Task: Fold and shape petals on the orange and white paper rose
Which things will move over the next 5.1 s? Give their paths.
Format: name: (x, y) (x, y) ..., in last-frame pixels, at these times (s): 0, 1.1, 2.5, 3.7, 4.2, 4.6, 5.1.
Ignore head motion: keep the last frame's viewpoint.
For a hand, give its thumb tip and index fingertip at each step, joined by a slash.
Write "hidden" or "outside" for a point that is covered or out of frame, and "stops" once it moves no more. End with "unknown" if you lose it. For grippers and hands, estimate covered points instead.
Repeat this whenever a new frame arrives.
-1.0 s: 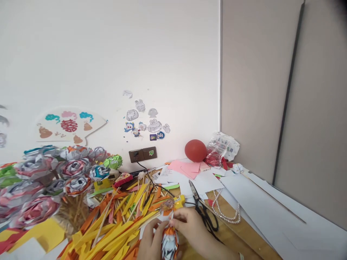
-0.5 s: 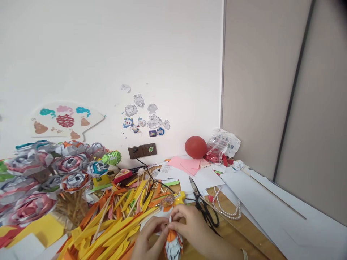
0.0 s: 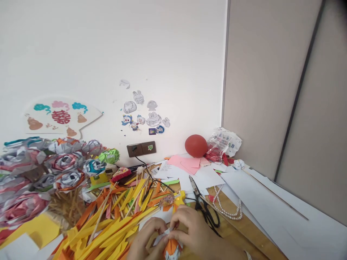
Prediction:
orange and white paper rose: (172, 249) outside outside (168, 243) (162, 238) (161, 236) (162, 230)
right hand: (167, 235)/(170, 233) (172, 253)/(173, 244) (173, 255)/(173, 256) (172, 226)/(167, 232) (167, 238)/(161, 229) (173, 220)/(164, 225) (170, 217)/(167, 219)

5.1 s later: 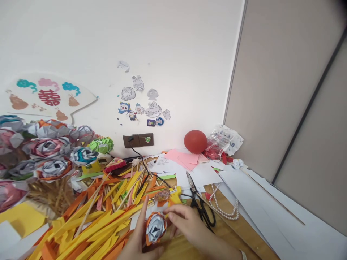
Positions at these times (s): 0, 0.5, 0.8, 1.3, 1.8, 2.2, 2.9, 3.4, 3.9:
orange and white paper rose: (156, 227) (160, 225) (161, 219) (155, 220) (158, 243) (164, 259) outside (164, 250) (158, 238)
left hand: (162, 242)/(145, 200) (161, 239)/(152, 200) (150, 215)/(152, 201) (150, 214)/(154, 212) (157, 224)/(155, 227) (162, 238)/(158, 244) (159, 243)/(157, 254) (161, 242)/(166, 228) (164, 249)/(163, 217)
right hand: (165, 214)/(161, 215) (165, 228)/(162, 211) (166, 219)/(165, 208) (162, 224)/(162, 212) (166, 226)/(161, 225) (162, 244)/(162, 240) (164, 247)/(167, 245) (166, 230)/(171, 230) (162, 226)/(166, 224)

